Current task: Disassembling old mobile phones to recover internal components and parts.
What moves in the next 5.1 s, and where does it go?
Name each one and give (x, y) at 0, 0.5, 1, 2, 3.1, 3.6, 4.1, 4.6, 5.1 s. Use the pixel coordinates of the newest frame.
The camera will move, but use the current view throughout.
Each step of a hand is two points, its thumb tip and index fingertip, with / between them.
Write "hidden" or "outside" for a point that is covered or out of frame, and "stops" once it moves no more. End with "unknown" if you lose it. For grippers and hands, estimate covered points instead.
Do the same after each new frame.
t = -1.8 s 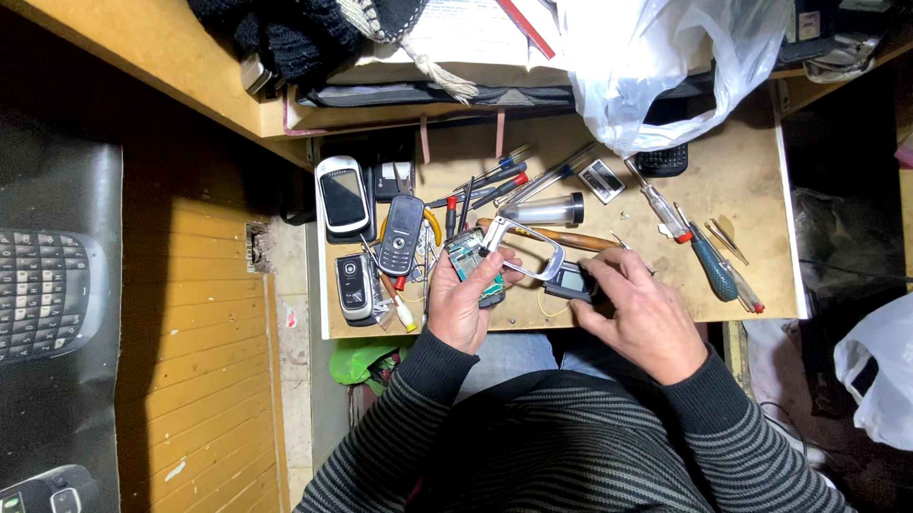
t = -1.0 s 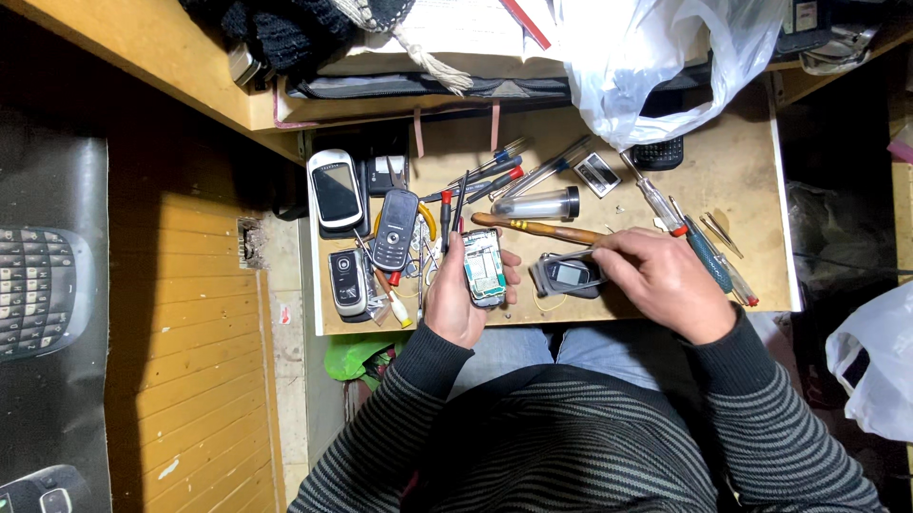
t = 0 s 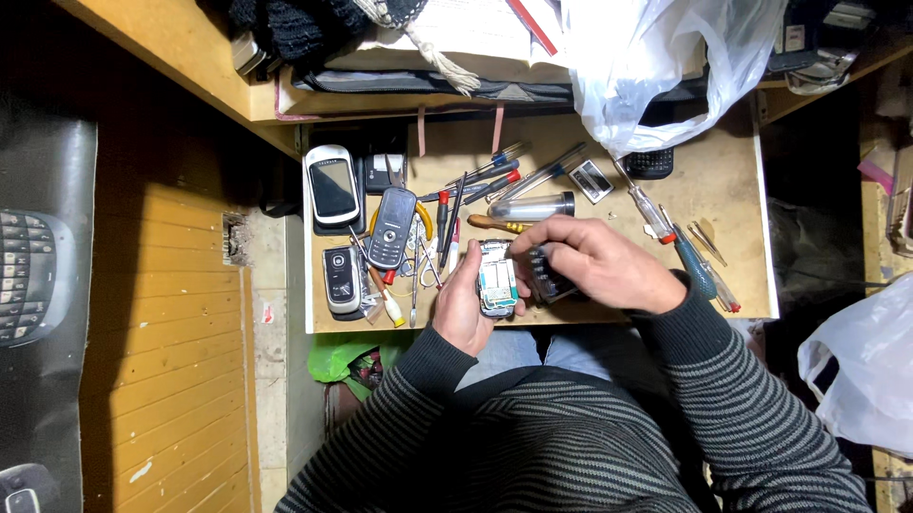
silver phone faceplate frame: hidden hidden hidden hidden (548, 270) (551, 263) (526, 253) (498, 269) (483, 266)
black phone keypad: (551, 272) (508, 282) (519, 263) (500, 280) (484, 272) (492, 275) (493, 274) (497, 269) (486, 270)
left hand: (475, 242)/(509, 251) (478, 243)/(508, 251) (478, 244)/(513, 254) (498, 250)/(504, 243) (470, 241)/(497, 234) (468, 241)/(509, 244) (472, 243)/(509, 244) (457, 245)/(501, 229) (497, 257)/(501, 228)
right hand: (552, 252)/(513, 245) (517, 259)/(510, 250) (536, 250)/(515, 230) (518, 284)/(521, 261) (565, 287)/(558, 262) (581, 250)/(558, 237) (554, 263)/(544, 259) (527, 279)/(531, 274) (569, 297)/(578, 267)

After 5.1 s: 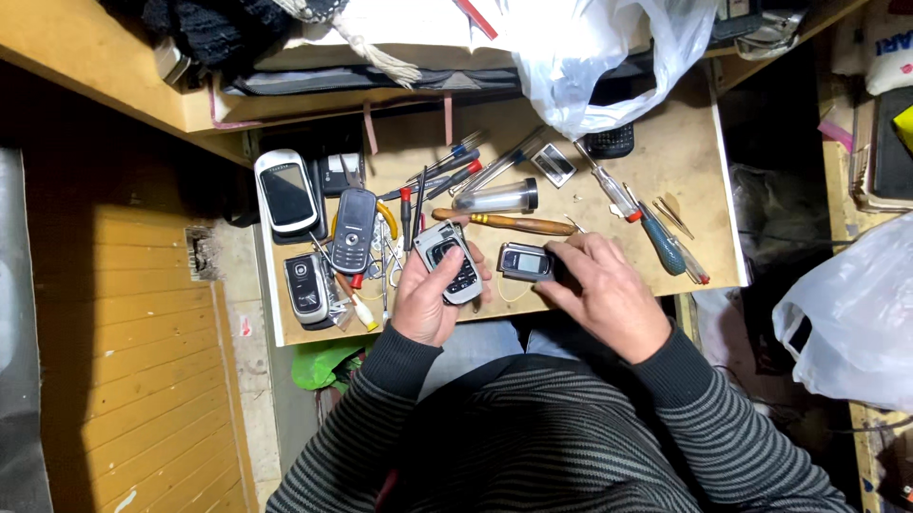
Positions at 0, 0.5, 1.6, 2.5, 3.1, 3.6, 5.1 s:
phone body with green circuit board: (451, 265) (454, 265) (464, 273) (478, 281) (480, 282) (484, 264) (470, 310)
black flip phone lid with screen: (528, 262) (524, 259) (469, 268) (484, 280) (486, 281) (494, 258) (474, 307)
left hand: (461, 251)/(464, 220) (408, 235)/(469, 221) (428, 240)/(471, 225) (464, 243)/(488, 246) (462, 250)/(485, 244) (475, 256)/(488, 233) (478, 318)/(472, 294)
right hand: (539, 284)/(546, 254) (520, 291)/(545, 259) (474, 272)/(501, 269) (476, 323)/(471, 220) (464, 325)/(469, 234) (506, 272)/(507, 222) (498, 296)/(489, 275)

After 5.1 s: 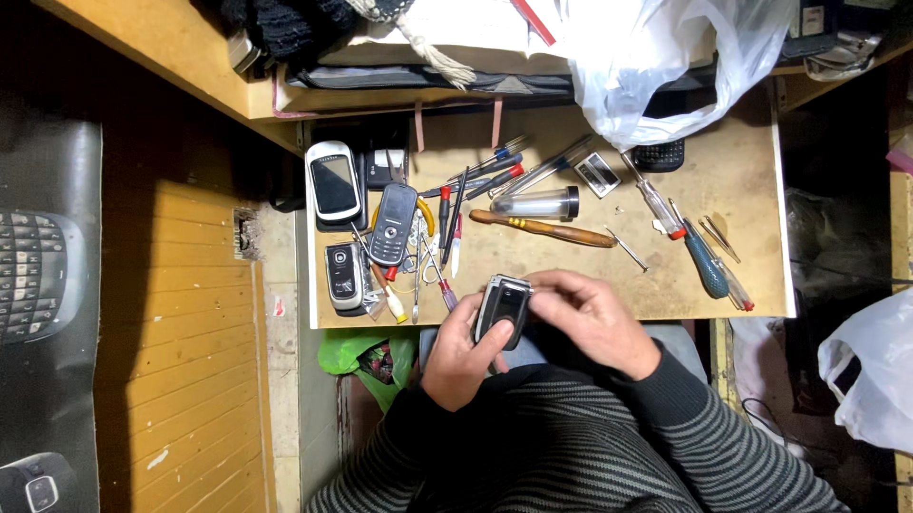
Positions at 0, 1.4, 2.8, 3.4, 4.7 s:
phone body with green circuit board: (499, 313) (520, 318) (500, 299) (490, 300) (504, 326)
black flip phone lid with screen: (504, 311) (525, 317) (503, 296) (493, 295) (508, 324)
yellow rubber band: hidden (528, 275) (494, 324) (512, 340) (512, 318)
left hand: (506, 323)/(502, 298) (524, 334)/(528, 297) (503, 310)/(498, 284) (491, 311)/(485, 291) (520, 336)/(519, 291)
right hand: (529, 303)/(522, 281) (535, 274)/(531, 270) (509, 362)/(493, 355) (528, 383)/(544, 392) (542, 292)/(527, 302)

